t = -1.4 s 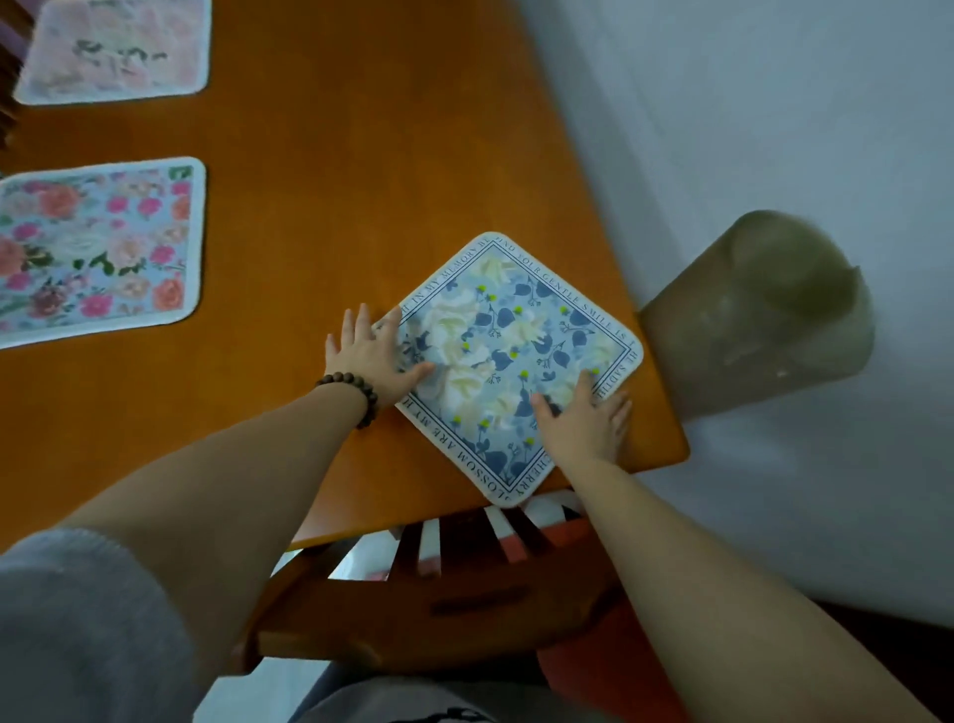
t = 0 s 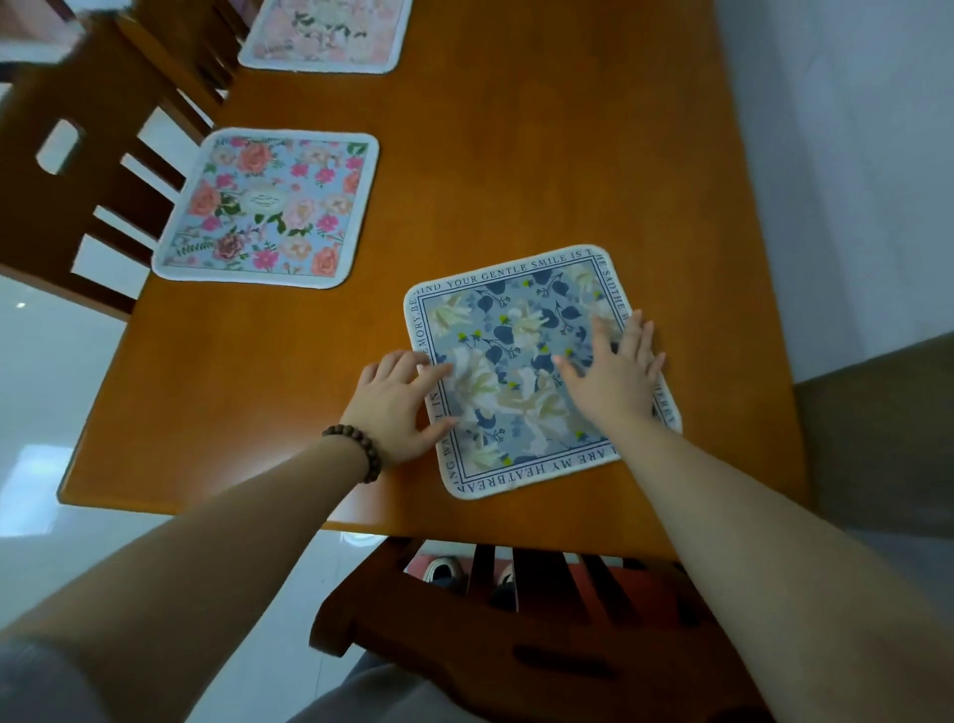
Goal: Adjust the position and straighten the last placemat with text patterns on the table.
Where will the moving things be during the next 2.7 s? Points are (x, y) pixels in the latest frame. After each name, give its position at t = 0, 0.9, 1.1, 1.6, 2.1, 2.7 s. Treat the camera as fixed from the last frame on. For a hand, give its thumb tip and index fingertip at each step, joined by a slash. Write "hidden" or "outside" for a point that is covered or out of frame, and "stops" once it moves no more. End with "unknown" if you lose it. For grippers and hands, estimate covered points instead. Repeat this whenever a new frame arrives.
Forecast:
blue floral placemat with text border: (534, 364) (533, 369) (542, 370) (551, 390) (557, 392) (561, 422)
left hand: (457, 416)/(447, 360) (481, 354)/(463, 294) (474, 384)/(453, 321) (472, 461)/(446, 410) (512, 473)/(456, 389) (494, 555)/(470, 432)
right hand: (557, 353)/(599, 311) (549, 424)/(604, 393) (570, 407)/(615, 369) (593, 381)/(617, 331) (592, 463)/(642, 413) (589, 562)/(635, 448)

